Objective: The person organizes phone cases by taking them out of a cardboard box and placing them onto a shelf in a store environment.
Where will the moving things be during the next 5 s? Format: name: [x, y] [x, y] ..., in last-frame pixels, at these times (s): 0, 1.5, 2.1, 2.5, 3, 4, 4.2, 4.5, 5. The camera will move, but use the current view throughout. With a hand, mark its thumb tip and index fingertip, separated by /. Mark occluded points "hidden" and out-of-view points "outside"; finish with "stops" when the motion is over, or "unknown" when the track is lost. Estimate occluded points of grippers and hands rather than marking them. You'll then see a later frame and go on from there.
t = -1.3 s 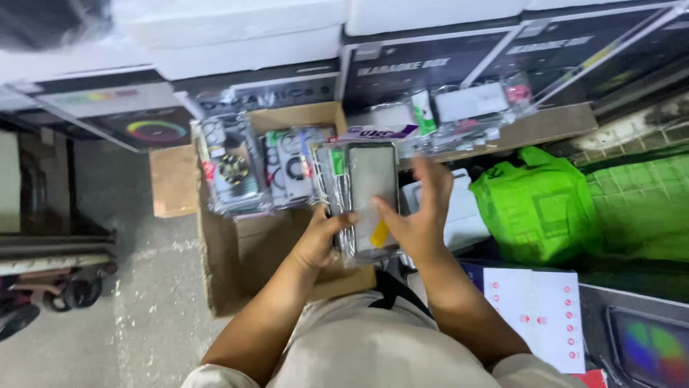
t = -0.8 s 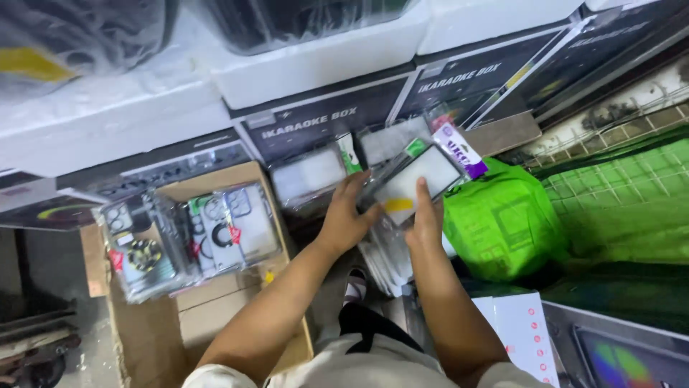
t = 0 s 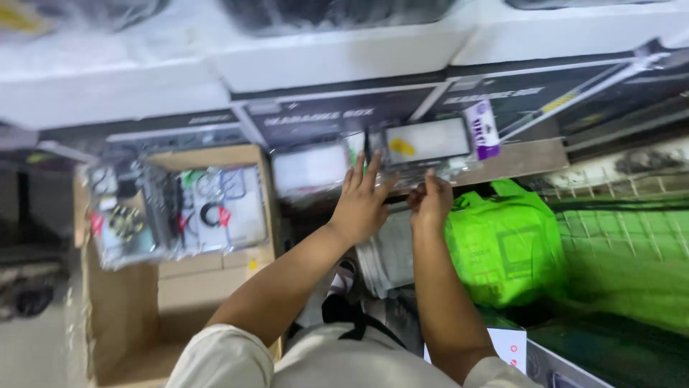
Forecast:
bundle of clear phone cases with green tag: [127, 216] [127, 216] [142, 237] [137, 238] [146, 235] [118, 260] [143, 265] [253, 218] [345, 143]
left hand: [382, 209]/[395, 176] [218, 259]/[232, 270] [197, 268]/[179, 253] [190, 273]/[175, 260] [186, 263]/[186, 253] [121, 283]/[123, 257] [153, 293]/[123, 259] [239, 282]/[229, 241] [326, 191]/[336, 162]
right hand: [431, 170]/[431, 180] [234, 281]/[218, 243] [179, 270]/[152, 242] [173, 262]/[147, 233] [172, 258]/[157, 234] [179, 259]/[189, 236] [217, 271]/[217, 233] [314, 248]/[309, 225] [357, 183]/[356, 180]

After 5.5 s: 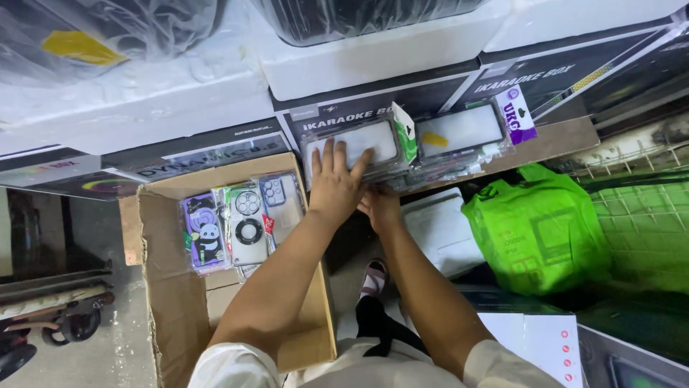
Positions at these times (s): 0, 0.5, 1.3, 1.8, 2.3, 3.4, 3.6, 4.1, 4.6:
bundle of phone cases with yellow CASE tag: [258, 219] [258, 219] [266, 222] [259, 222] [297, 205] [282, 214] [254, 235] [326, 232] [511, 120]
left hand: [366, 185]/[371, 148] [363, 194]/[368, 153] [259, 251]/[228, 241] [246, 236]/[242, 231] [291, 222]/[297, 211] [263, 240]/[260, 229] [252, 239]/[250, 224] [323, 241]/[312, 199] [473, 204]/[490, 164]
right hand: [376, 181]/[370, 172] [370, 196]/[364, 202] [281, 250]/[291, 216] [262, 267]/[257, 230] [290, 241]/[304, 200] [286, 246]/[294, 201] [270, 276]/[282, 209] [346, 242]/[370, 192] [505, 140]/[543, 149]

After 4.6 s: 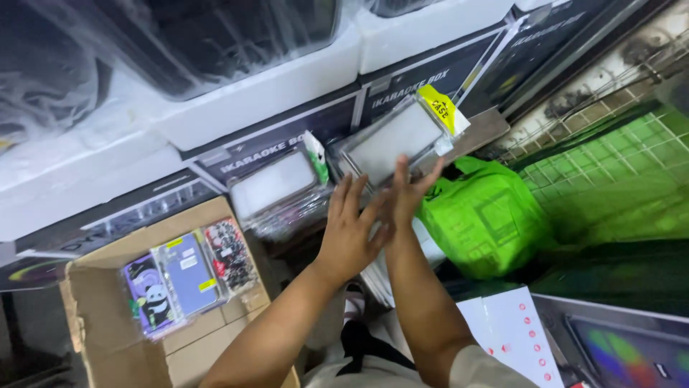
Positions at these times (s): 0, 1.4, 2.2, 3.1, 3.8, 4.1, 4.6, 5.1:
bundle of phone cases with yellow CASE tag: [396, 143] [380, 140] stops
bundle of red patterned phone cases: [230, 257] [230, 257] [230, 257] [233, 268] [225, 301] [234, 318] [182, 329] [159, 295]
left hand: [381, 227]/[381, 189] [353, 240]/[359, 212] [260, 281]/[267, 281] [233, 295]/[252, 281] [205, 310]/[242, 289] [233, 322]/[248, 300] [199, 357]/[144, 316] [183, 328]/[101, 294]
right hand: [402, 159]/[441, 157] [402, 165]/[439, 149] [238, 311]/[226, 293] [236, 293]/[238, 264] [213, 302]/[231, 278] [240, 318]/[257, 309] [214, 339]/[215, 298] [192, 315]/[185, 275]

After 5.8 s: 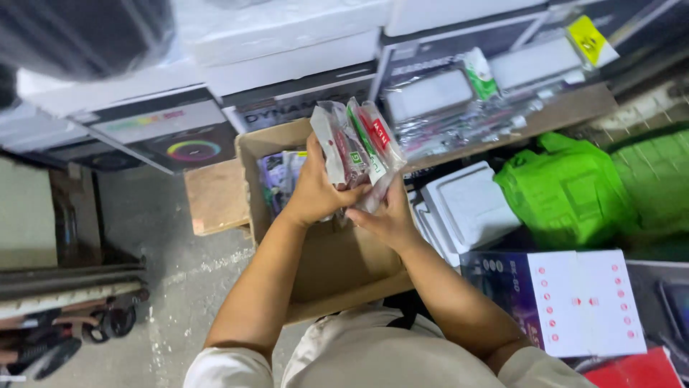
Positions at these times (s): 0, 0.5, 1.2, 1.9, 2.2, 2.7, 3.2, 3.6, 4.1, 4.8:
bundle of red patterned phone cases: [358, 151] [514, 152] [608, 125] [550, 112] [557, 102] hidden hidden hidden hidden hidden
bundle of blue and teal phone cases: [295, 172] [295, 172] [295, 172] [295, 172] [295, 172] [295, 172] [295, 172] [313, 170] stops
left hand: [366, 190]/[327, 127] [538, 192]/[490, 106] [585, 173]/[606, 145] [552, 171]/[555, 147] [560, 178]/[563, 158] [428, 179]/[430, 165] [310, 201]/[288, 186] [322, 199]/[302, 181] [313, 185]/[301, 183] [309, 190]/[314, 185]
right hand: [352, 213]/[377, 151] [463, 207]/[488, 186] [583, 149]/[599, 149] [551, 121]/[554, 120] [550, 138]/[544, 138] [445, 170]/[438, 167] [349, 173]/[348, 178] [343, 164]/[334, 176] [336, 161]/[325, 174] [340, 172]/[340, 168]

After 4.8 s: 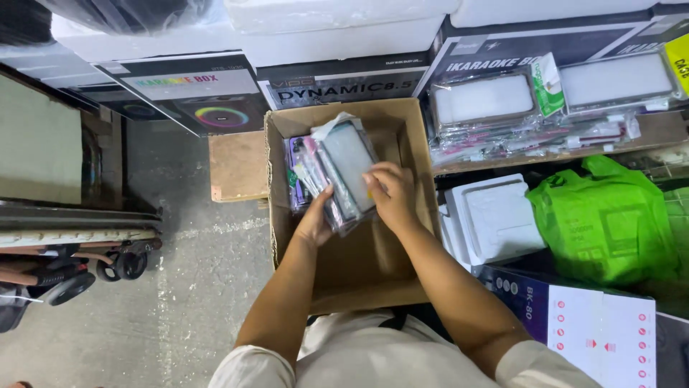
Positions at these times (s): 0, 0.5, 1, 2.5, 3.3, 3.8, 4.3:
bundle of blue and teal phone cases: [341, 172] [409, 183] [588, 198] outside [684, 99] stops
bundle of purple panda and pink phone cases: [295, 172] [295, 172] [295, 172] [295, 172] [295, 172] [295, 172] [314, 181]
left hand: [332, 188]/[337, 180] [379, 188]/[358, 161] [576, 183]/[538, 123] [683, 165]/[670, 139] [547, 201]/[556, 190] [334, 212]/[316, 196] [329, 212]/[302, 192]
right hand: [368, 176]/[369, 171] [425, 184]/[411, 167] [558, 217]/[565, 186] [683, 153]/[662, 148] [518, 178]/[511, 172] [359, 187]/[355, 186] [323, 183]/[318, 190]

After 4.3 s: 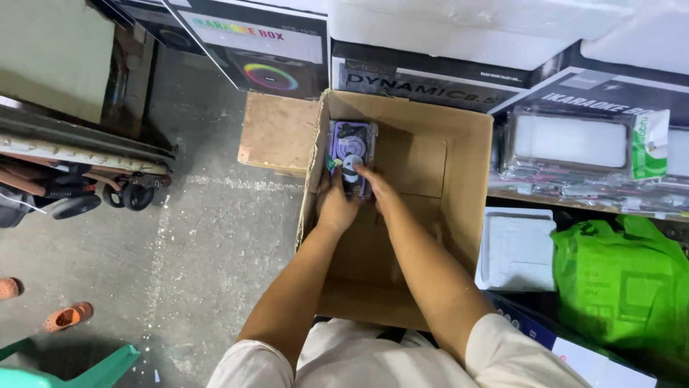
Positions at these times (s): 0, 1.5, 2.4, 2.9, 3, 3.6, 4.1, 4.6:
bundle of purple panda and pink phone cases: [351, 157] [382, 171] [564, 206] outside outside outside outside outside
left hand: [358, 194]/[336, 166] [389, 178]/[375, 165] [559, 203]/[544, 161] outside outside outside outside outside
right hand: [359, 162]/[350, 167] [397, 186]/[400, 166] [579, 200]/[595, 178] outside outside outside outside outside

